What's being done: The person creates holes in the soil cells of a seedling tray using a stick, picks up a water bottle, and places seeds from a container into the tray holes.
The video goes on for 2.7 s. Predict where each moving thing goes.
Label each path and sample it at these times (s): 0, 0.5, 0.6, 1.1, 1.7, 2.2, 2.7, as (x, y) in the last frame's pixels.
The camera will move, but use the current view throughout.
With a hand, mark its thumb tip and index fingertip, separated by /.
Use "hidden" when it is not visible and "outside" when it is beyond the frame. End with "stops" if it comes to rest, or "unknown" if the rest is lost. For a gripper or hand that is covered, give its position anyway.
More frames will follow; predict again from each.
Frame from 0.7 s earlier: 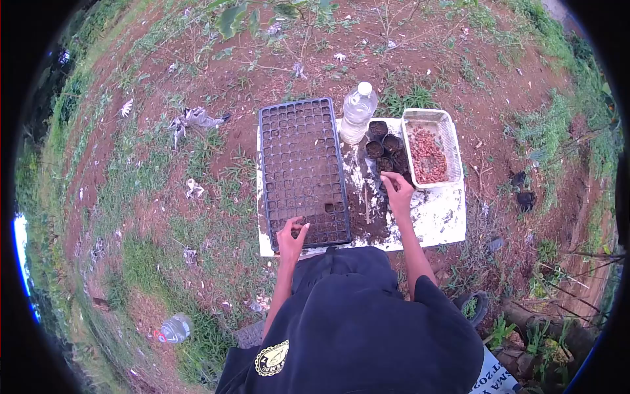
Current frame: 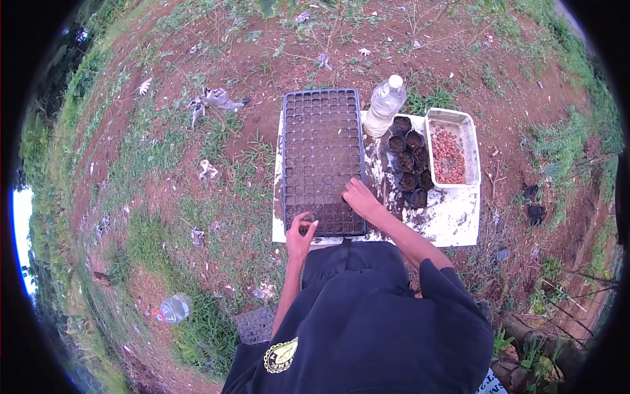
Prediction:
left hand: (316, 223)/(307, 213) (313, 226)/(303, 216) (312, 226)/(303, 216) (308, 224)/(298, 214) (305, 225)/(294, 215) (334, 218)/(324, 201) (349, 216)/(337, 192)
right hand: (349, 201)/(348, 197) (347, 202)/(347, 200) (347, 199)/(347, 198) (357, 201)/(350, 195) (351, 202)/(346, 192) (364, 202)/(361, 190) (353, 208)/(357, 187)

